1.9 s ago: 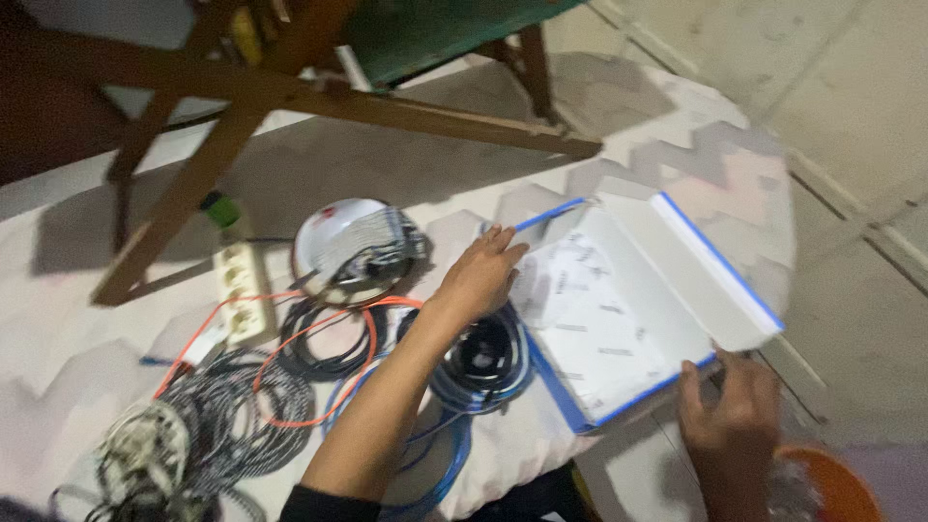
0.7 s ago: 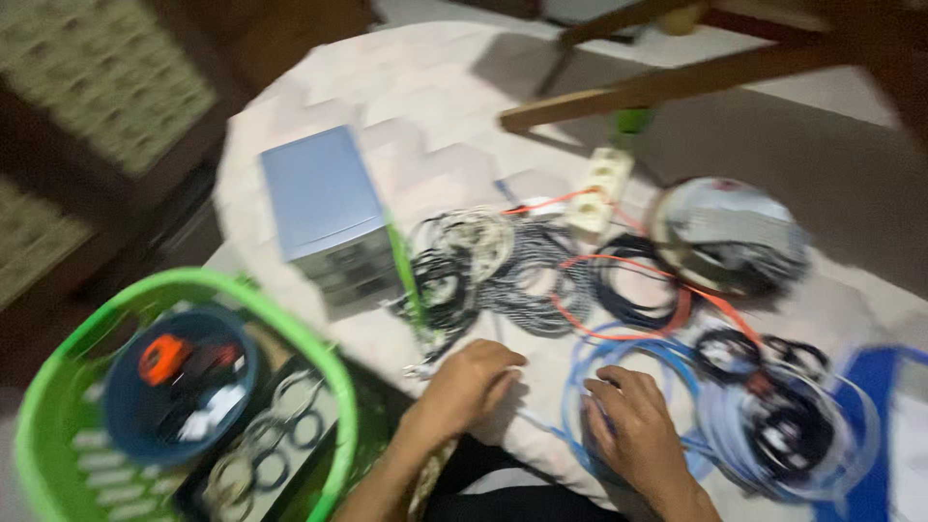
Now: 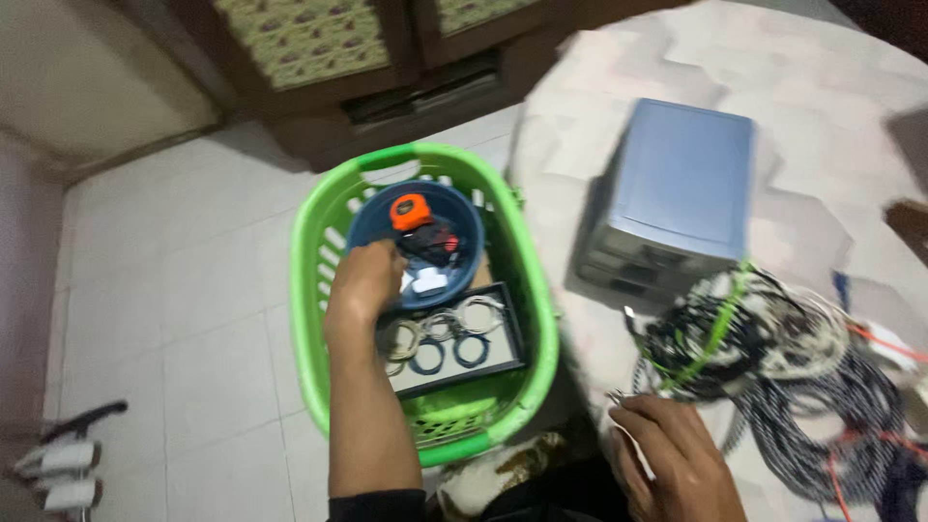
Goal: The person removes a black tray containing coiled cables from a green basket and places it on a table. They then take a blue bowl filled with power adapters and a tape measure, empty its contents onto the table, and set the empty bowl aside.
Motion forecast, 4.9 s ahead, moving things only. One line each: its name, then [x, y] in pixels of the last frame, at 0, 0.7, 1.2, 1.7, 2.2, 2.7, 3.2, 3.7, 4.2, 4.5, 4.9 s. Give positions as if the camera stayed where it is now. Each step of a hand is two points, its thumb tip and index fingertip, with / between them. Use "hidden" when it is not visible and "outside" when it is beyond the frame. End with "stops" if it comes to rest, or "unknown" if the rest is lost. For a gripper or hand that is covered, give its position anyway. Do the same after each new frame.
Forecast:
black rectangular tray: [447, 342] [442, 334] [450, 333] [450, 336] [455, 337] [455, 337] [455, 337] [495, 335] [712, 516] outside outside
left hand: [402, 262]/[394, 262] [359, 299]/[361, 295] [370, 309]/[370, 306] [368, 307]/[370, 304] [369, 322]/[383, 312] [376, 318]/[388, 312] [377, 324]/[383, 310] [376, 277]/[385, 257] [648, 391]/[684, 347] [817, 511]/[844, 495] [779, 489]/[799, 475]
right hand: [620, 439]/[618, 415] [487, 352]/[486, 349] [484, 359]/[477, 354] [493, 360]/[477, 351] [499, 358]/[479, 352] [488, 354]/[470, 346] [502, 379]/[488, 366] [570, 444]/[556, 397] outside outside outside

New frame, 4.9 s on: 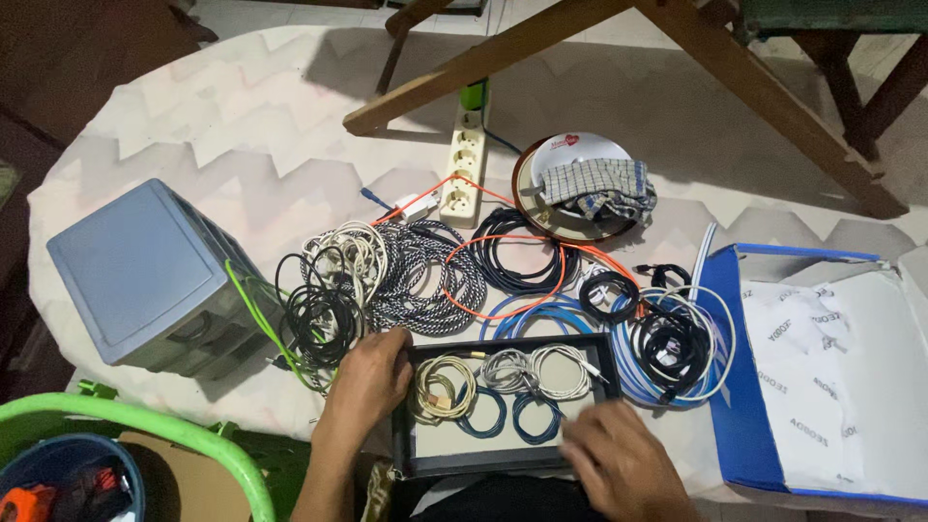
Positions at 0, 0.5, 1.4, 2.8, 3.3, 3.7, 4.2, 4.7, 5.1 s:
coiled grey cable: [506, 371] [506, 366] [566, 358] [507, 278] [518, 257] stops
coiled white cable: [560, 371] [560, 371] [560, 371] [560, 371] [560, 371] [560, 371] [552, 373] [552, 375] [510, 305]
coiled beige cable: [445, 384] [445, 384] [452, 383] [447, 375] [444, 376] [446, 375] [455, 381] [434, 313] [426, 294]
left hand: [406, 362]/[401, 344] [414, 361]/[405, 342] [434, 394]/[443, 364] [464, 404]/[454, 399] [460, 404]/[451, 399] [457, 401]/[449, 394] [453, 404]/[444, 399] [433, 340]/[430, 329] [413, 312]/[419, 306]
right hand: [566, 453]/[568, 429] [516, 372]/[523, 356] [585, 365]/[575, 331] [532, 293]/[544, 277] [536, 265]/[548, 250] [567, 358]/[574, 344] [568, 365]/[575, 361] [573, 369]/[578, 358] [528, 294]/[537, 284]

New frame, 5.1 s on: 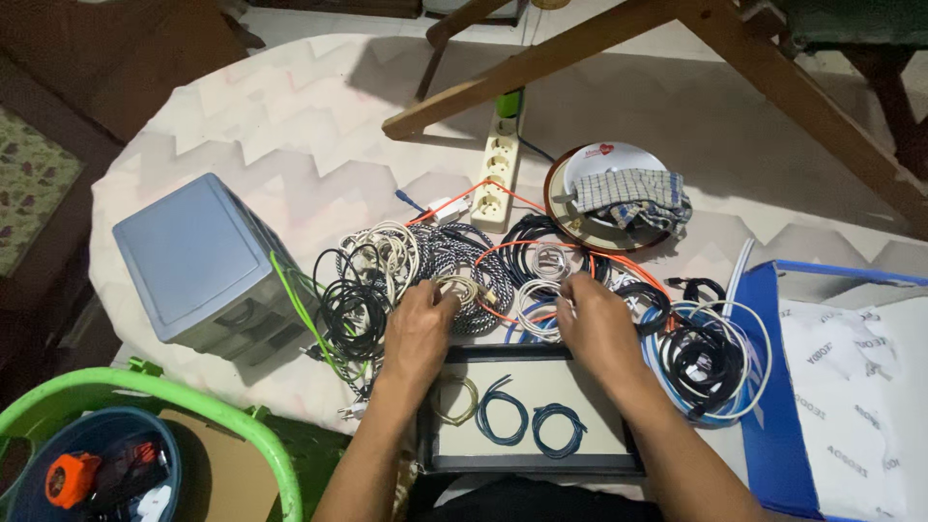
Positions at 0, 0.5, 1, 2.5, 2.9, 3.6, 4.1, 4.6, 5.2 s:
coiled white cable: [541, 309] [525, 293] stops
coiled olive-gold cable: [455, 399] [455, 399] [461, 389] [439, 363] [398, 352] [398, 355] [402, 358] [412, 356] [410, 354]
coiled dark blue cable: [557, 431] [557, 431] [555, 432] [585, 307] stops
coiled dark blue cable: [502, 416] [502, 416] [502, 416] [500, 427] [512, 348] [498, 310] [493, 317] [495, 346] [478, 342]
left hand: [443, 312]/[449, 306] [444, 377]/[459, 358] [460, 421]/[476, 399] [444, 407]/[434, 393] [412, 382]/[406, 372] [412, 380]/[408, 363] [420, 385]/[415, 367] [418, 382]/[428, 366] [404, 381]/[412, 355]
right hand: [558, 299]/[568, 290] [557, 355]/[556, 337] [571, 428]/[564, 409] [513, 420]/[530, 418] [527, 346]/[540, 345] [513, 308]/[531, 304] [508, 315]/[526, 313] [513, 345]/[532, 335] [501, 332]/[509, 312]

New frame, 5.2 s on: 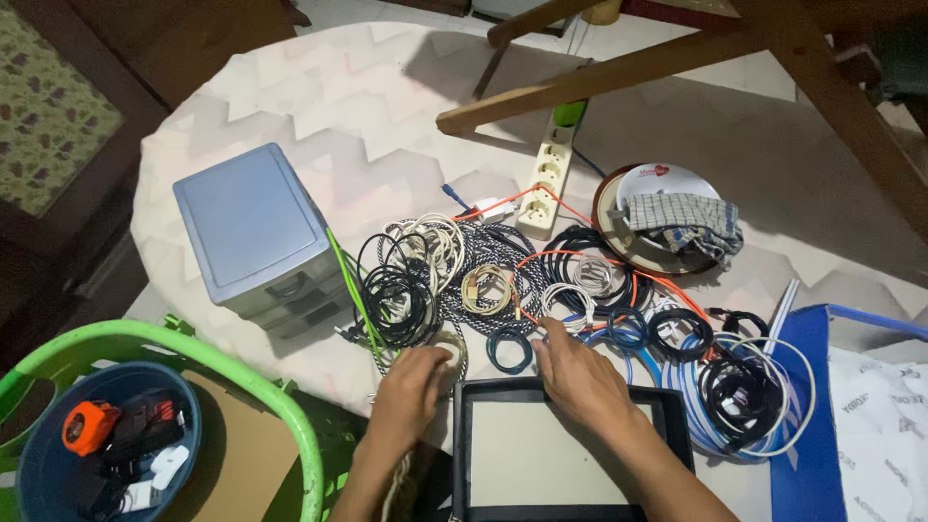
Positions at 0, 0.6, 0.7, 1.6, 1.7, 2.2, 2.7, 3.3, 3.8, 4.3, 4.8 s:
black rectangular tray: [568, 455] [583, 457] [590, 452] [725, 393] [742, 385] [791, 330] [757, 304] [589, 225] [545, 194] [597, 190] [564, 190]
coiled olive-gold cable: [445, 352] [460, 338] stops
left hand: [435, 377]/[445, 353] [470, 398]/[468, 351] [457, 390]/[455, 345] [519, 315]/[518, 279] [532, 310]/[530, 274] [574, 303]/[569, 253] [558, 293]/[553, 247] [451, 264]/[422, 221] [440, 277]/[412, 230] [428, 260]/[433, 231] [464, 304]/[439, 248]
right hand: [538, 342]/[547, 324] [579, 375]/[591, 350] [629, 393]/[648, 360] [760, 442]/[823, 408] [772, 439]/[835, 406] [805, 398]/[845, 357] [707, 419]/[730, 370] [655, 347]/[639, 312] [634, 318]/[614, 284] [652, 325]/[625, 290] [646, 310]/[615, 281]

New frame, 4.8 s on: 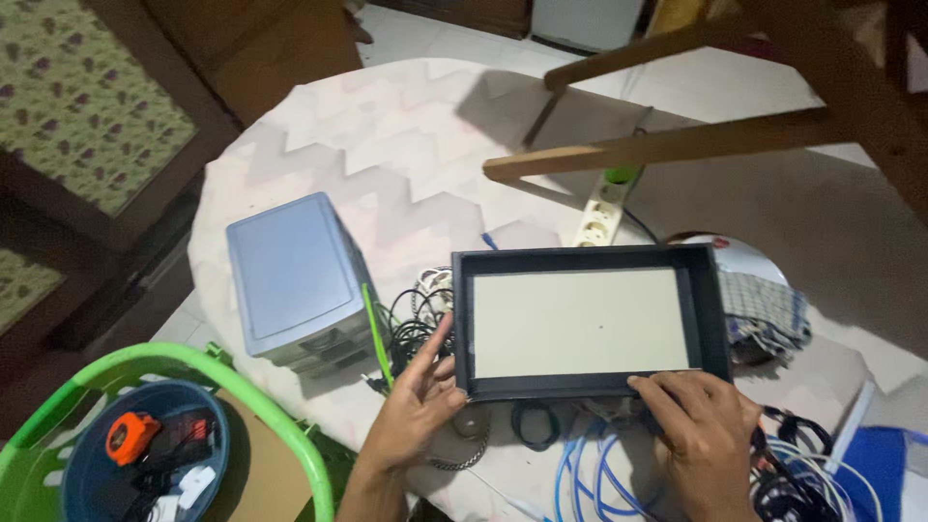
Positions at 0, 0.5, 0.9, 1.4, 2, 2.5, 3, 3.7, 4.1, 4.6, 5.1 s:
black rectangular tray: [584, 322] [573, 304] [564, 299] [525, 356] [558, 282] [492, 223] [487, 185] [449, 213] [453, 222] [438, 233] [438, 233]
left hand: [467, 396]/[450, 319] [443, 365]/[438, 321] [436, 349]/[422, 304] [451, 327]/[393, 276] [472, 329]/[454, 257] [373, 230]/[389, 206] [376, 229]/[367, 205] [392, 261]/[387, 242] [381, 266]/[377, 248] [350, 326]/[358, 310] [253, 459]/[259, 450]
right hand: [670, 420]/[638, 382] [645, 407]/[621, 365] [622, 396]/[606, 361] [590, 406]/[601, 370] [603, 310]/[633, 259] [533, 292]/[523, 254] [495, 250]/[489, 240] [456, 258]/[455, 258] [451, 257]/[451, 256] [443, 246]/[444, 234] [278, 444]/[270, 430]

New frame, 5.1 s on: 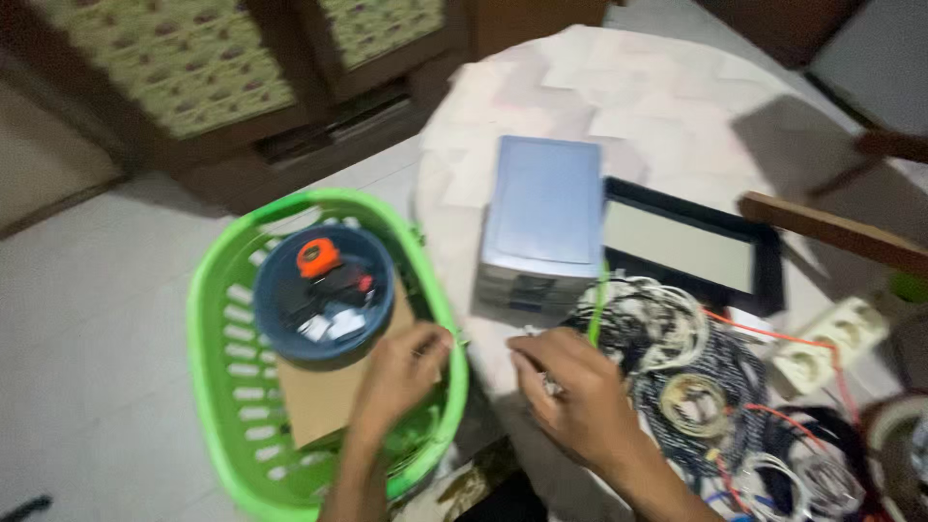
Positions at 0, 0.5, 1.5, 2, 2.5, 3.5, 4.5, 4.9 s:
blue bowl of adapters and tape measure: [323, 293] [325, 283] [325, 283] [349, 266] [568, 412] [721, 415] [794, 366] [807, 373]
left hand: [442, 344]/[444, 339] [301, 331]/[301, 340] [312, 328]/[314, 326] [270, 336]/[278, 327] [437, 426]/[436, 393] [629, 432]/[635, 348] [688, 385]/[677, 300] [700, 399]/[685, 299]
right hand: [519, 361]/[516, 344] [393, 369]/[400, 346] [391, 350]/[401, 324] [445, 327]/[451, 291] outside/[720, 474] outside [630, 404]/[633, 372] [652, 437]/[649, 401]

